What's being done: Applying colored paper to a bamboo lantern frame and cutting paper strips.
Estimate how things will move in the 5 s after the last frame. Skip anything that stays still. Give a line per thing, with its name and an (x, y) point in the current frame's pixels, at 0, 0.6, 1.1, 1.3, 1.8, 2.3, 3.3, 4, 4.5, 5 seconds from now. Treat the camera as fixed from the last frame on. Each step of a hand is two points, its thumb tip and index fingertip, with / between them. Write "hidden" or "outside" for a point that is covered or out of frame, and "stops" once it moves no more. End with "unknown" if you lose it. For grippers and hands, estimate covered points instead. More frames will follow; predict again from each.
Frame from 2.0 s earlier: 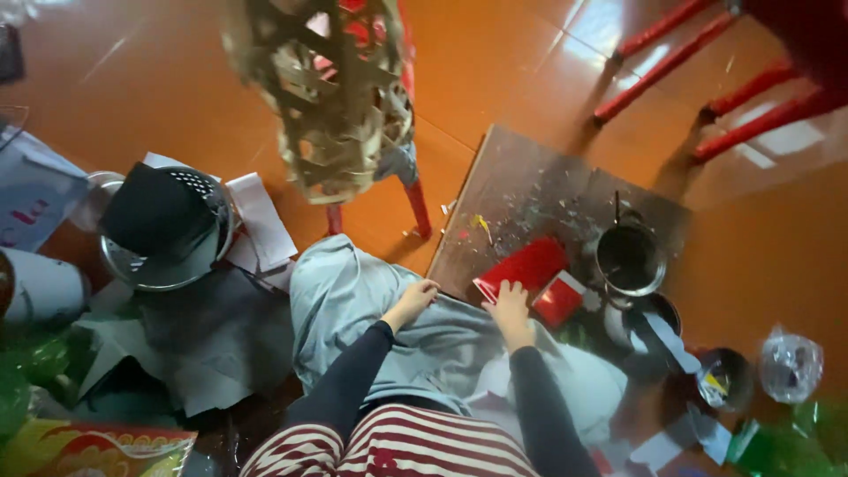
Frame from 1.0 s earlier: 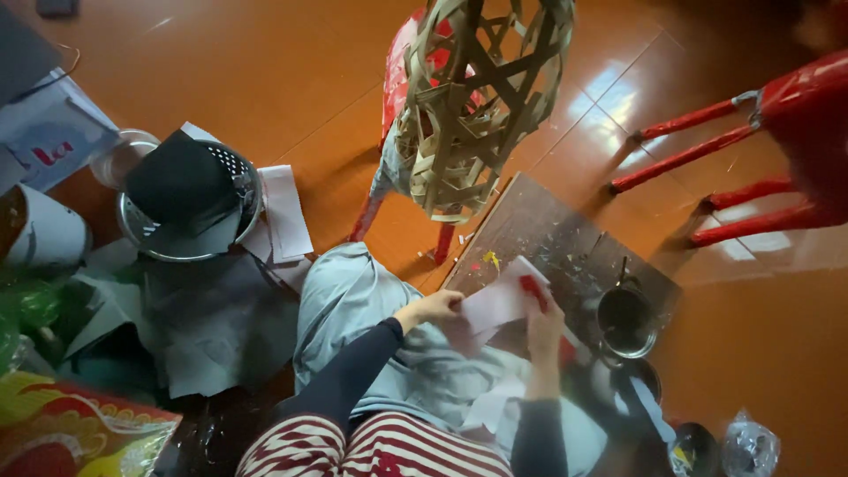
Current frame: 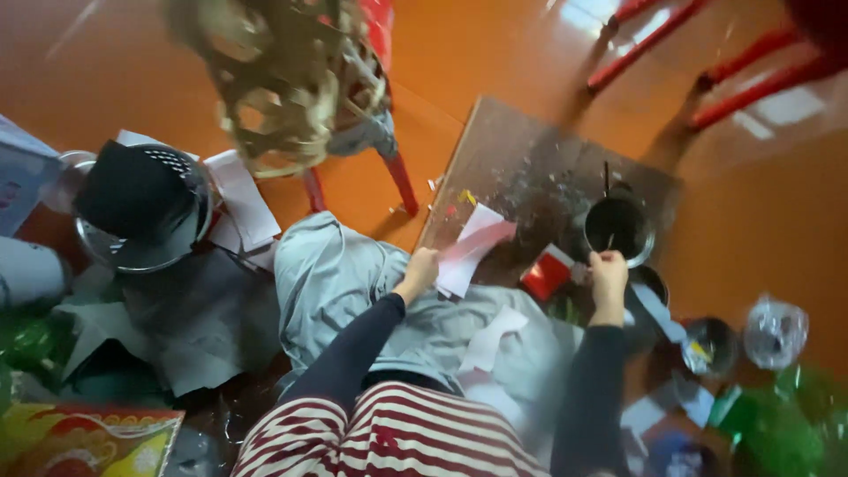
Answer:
thin wooden glue brush: (610, 246) (588, 235) (503, 230) (468, 228) (459, 267) (482, 338) (627, 225) (598, 239) stops
red and white paper strip: (477, 241) (453, 238) (445, 230) (445, 231) (442, 232) (446, 227) (453, 230) (430, 215) (397, 215) (367, 144)
red and white paper strips, thin stack: (464, 258) (497, 239) (487, 228) (484, 219) (481, 221) (491, 221) stops
left hand: (435, 257)/(438, 257) (436, 258)/(441, 261) (432, 255)/(437, 257) (435, 258)/(439, 259) (432, 260)/(440, 260) (429, 256)/(432, 258) (443, 237)/(458, 238) (400, 220)/(392, 187) (376, 239)/(397, 220) (315, 153)/(315, 139)
right hand: (596, 252)/(598, 255) (578, 263)/(576, 253) (515, 264)/(513, 250) (485, 256)/(479, 242) (481, 299)/(475, 287) (486, 336)/(480, 323) (589, 244)/(606, 224) (444, 207)/(438, 194) (421, 196)/(415, 184) (467, 126)/(460, 115)

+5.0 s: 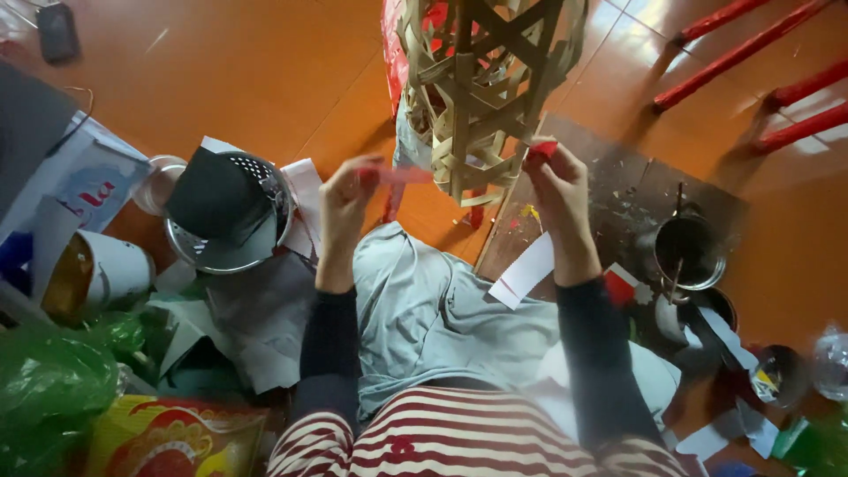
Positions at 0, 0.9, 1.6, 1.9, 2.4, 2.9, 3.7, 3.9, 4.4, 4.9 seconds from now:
woven bamboo horse frame with red paper: (470, 93) (446, 95) (432, 84) (432, 97) (437, 127) (444, 138) (350, 125) stops
thin wooden glue brush: (676, 278) (676, 278) (676, 278) (676, 278) (676, 278) (676, 278) (676, 278) (676, 278) (682, 268) (649, 265)
red and white paper strip: (431, 174) (393, 144) (383, 136) (382, 139) (399, 145) stops
red and white paper strips, thin stack: (526, 269) (526, 269) (526, 269) (526, 269) (526, 269) (526, 269) (536, 262) (528, 270) (531, 258) (556, 237)
left hand: (380, 181)/(380, 167) (379, 118)/(383, 128) (361, 133)/(354, 115) (378, 146)/(376, 109) (345, 146)/(351, 123) (383, 191)/(380, 170) (403, 252)/(401, 245) (462, 284)/(460, 278) (467, 289)/(467, 283) (484, 283)/(485, 285)
right hand: (532, 158)/(524, 147) (482, 127)/(483, 129) (489, 134)/(491, 115) (452, 157)/(476, 111) (481, 157)/(502, 109) (477, 188)/(468, 178) (489, 290)/(504, 278) (500, 286)/(502, 286) (636, 285)/(646, 270) (626, 301)/(633, 291)

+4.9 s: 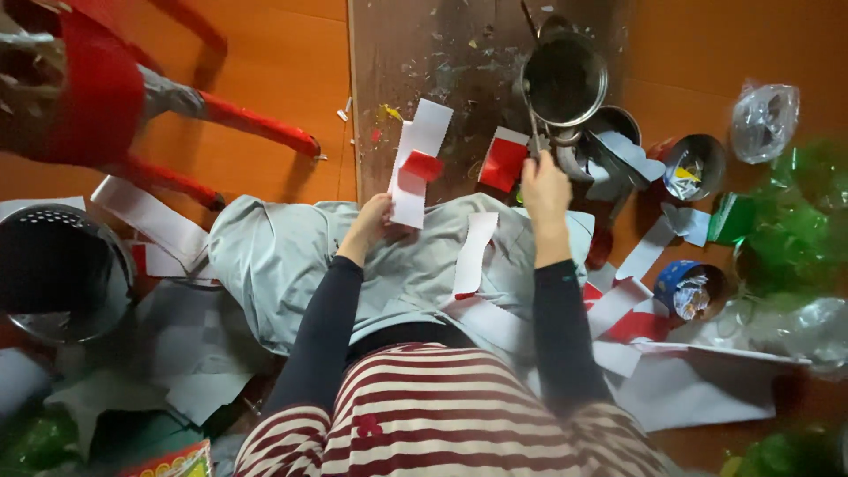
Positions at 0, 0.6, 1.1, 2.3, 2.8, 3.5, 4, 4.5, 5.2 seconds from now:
woven bamboo horse frame with red paper: (60, 86) (60, 86) (60, 86) (60, 86) (60, 86) (60, 86) (60, 86) outside (111, 2)
thin wooden glue brush: (533, 126) (513, 156) (425, 147) (447, 215) (549, 140) (561, 145) stops
red and white paper strip: (416, 172) (405, 174) (409, 168) (403, 145) (397, 164) (226, 213) outside (9, 113) (139, 91)
red and white paper strips, thin stack: (428, 133) (415, 138) (410, 128) (372, 237) stops
left hand: (397, 201)/(400, 202) (398, 205)/(396, 179) (397, 215)/(400, 214) (401, 165)/(413, 161) (380, 160)/(399, 152) (289, 195)/(264, 176) (13, 136)/(29, 123) (22, 33)/(55, 44) (94, 69)/(94, 34)
right hand: (539, 161)/(543, 147) (517, 166)/(512, 152) (456, 180)/(446, 157) (473, 258)/(465, 240) (563, 176)/(563, 155) (308, 184)/(289, 170) outside outside (215, 19)/outside

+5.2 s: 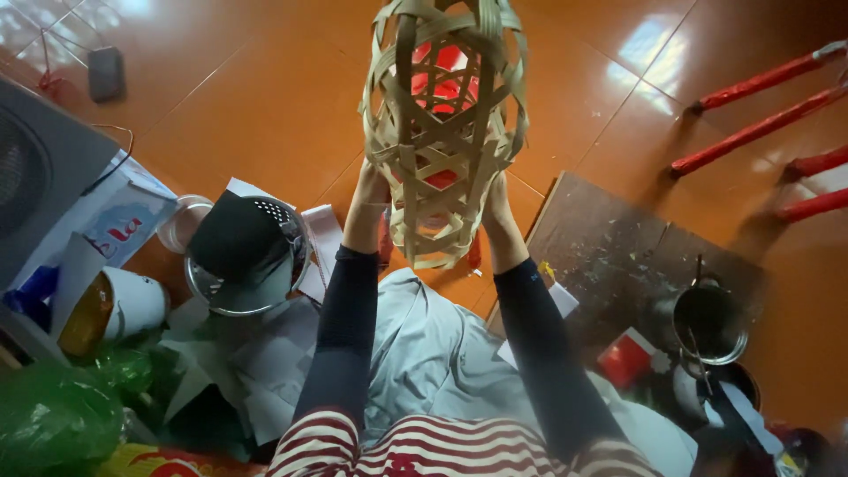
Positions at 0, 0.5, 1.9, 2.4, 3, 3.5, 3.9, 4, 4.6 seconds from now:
woven bamboo horse frame with red paper: (440, 133) (432, 130) (424, 162) stops
thin wooden glue brush: (697, 347) (697, 347) (697, 347) (710, 322) (667, 333) (552, 301) (533, 342) (532, 353) (682, 337)
red and white paper strip: (440, 179) (482, 156) (437, 180) (437, 180) (437, 180) hidden hidden hidden hidden
red and white paper strip: hidden hidden (544, 317) (517, 316) (531, 303) (517, 312) (518, 305) (520, 304) (530, 293)
red and white paper strips, thin stack: (556, 302) (556, 302) (533, 306) (549, 300) (553, 307) (547, 303) stops
left hand: (395, 153)/(405, 138) (371, 145)/(384, 131) (521, 329)/(526, 324) (506, 327)/(513, 319) (519, 326)/(524, 314) (501, 331)/(507, 324) (498, 323)/(511, 328) (500, 319)/(514, 324) (516, 292)/(531, 295)
right hand: (476, 159)/(469, 145) (503, 157)/(513, 115) (533, 339)/(533, 331) (697, 336)/(710, 331) (653, 351)/(645, 349) (569, 339)/(562, 325) (546, 386)/(541, 372) (547, 396)/(542, 384) (683, 387)/(681, 370)

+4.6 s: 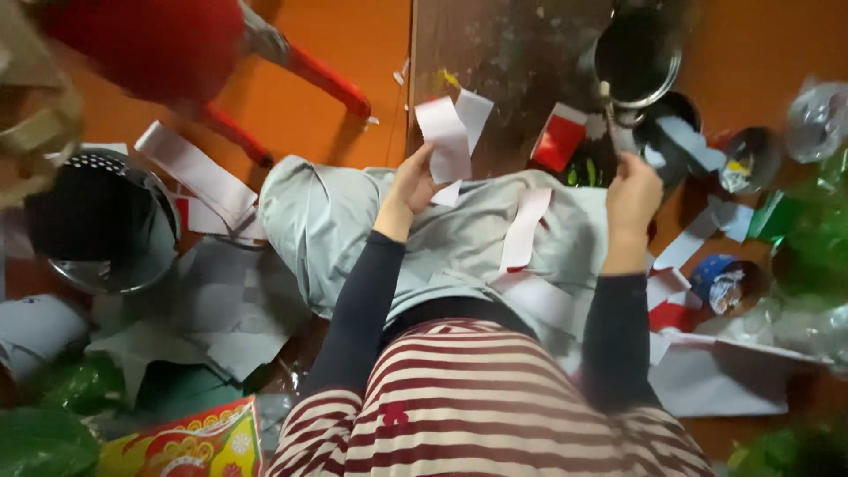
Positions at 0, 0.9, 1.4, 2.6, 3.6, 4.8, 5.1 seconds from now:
woven bamboo horse frame with red paper: (119, 53) (119, 53) outside outside outside outside outside
thin wooden glue brush: (611, 122) (612, 190) stops
red and white paper strip: (444, 138) (340, 121) outside (138, 0) outside outside outside
left hand: (428, 144)/(446, 139) (317, 157)/(297, 141) outside outside outside outside (43, 54)/(33, 11)
right hand: (620, 172)/(616, 156) (395, 48)/(379, 42) outside outside outside outside outside

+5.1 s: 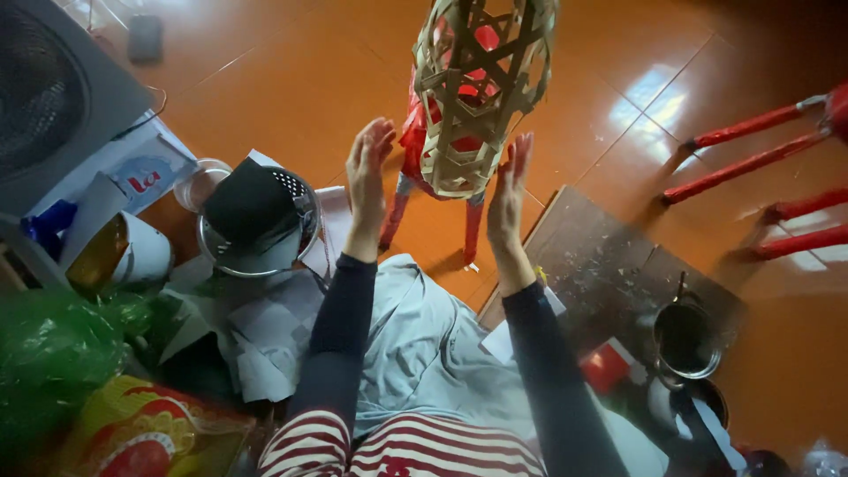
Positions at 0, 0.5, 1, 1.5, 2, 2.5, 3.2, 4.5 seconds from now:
woven bamboo horse frame with red paper: (472, 103) (470, 103) (469, 96) (384, 112) stops
thin wooden glue brush: (660, 355) (660, 355) (660, 355) (660, 355) (660, 355) (660, 355) (660, 371) (527, 301)
red and white paper strip: (415, 133) (413, 147) (413, 138) (425, 151) (425, 151) (425, 151) (425, 151) hidden
red and white paper strips, thin stack: (504, 339) (504, 339) (504, 339) (504, 339) (506, 333) (501, 344) (498, 330) (506, 319)
left hand: (371, 137)/(381, 121) (387, 154)/(402, 128) (386, 157)/(396, 127) (344, 202)/(351, 199) (474, 309)/(475, 314) (476, 344)/(486, 343) (472, 333)/(477, 340) (482, 351)/(486, 356)
right hand: (511, 160)/(525, 132) (478, 175)/(506, 143) (487, 183)/(504, 154) (481, 281)/(491, 269) (491, 333)/(498, 328) (583, 337)/(594, 331) (646, 379)/(646, 379) (532, 362)/(530, 348)

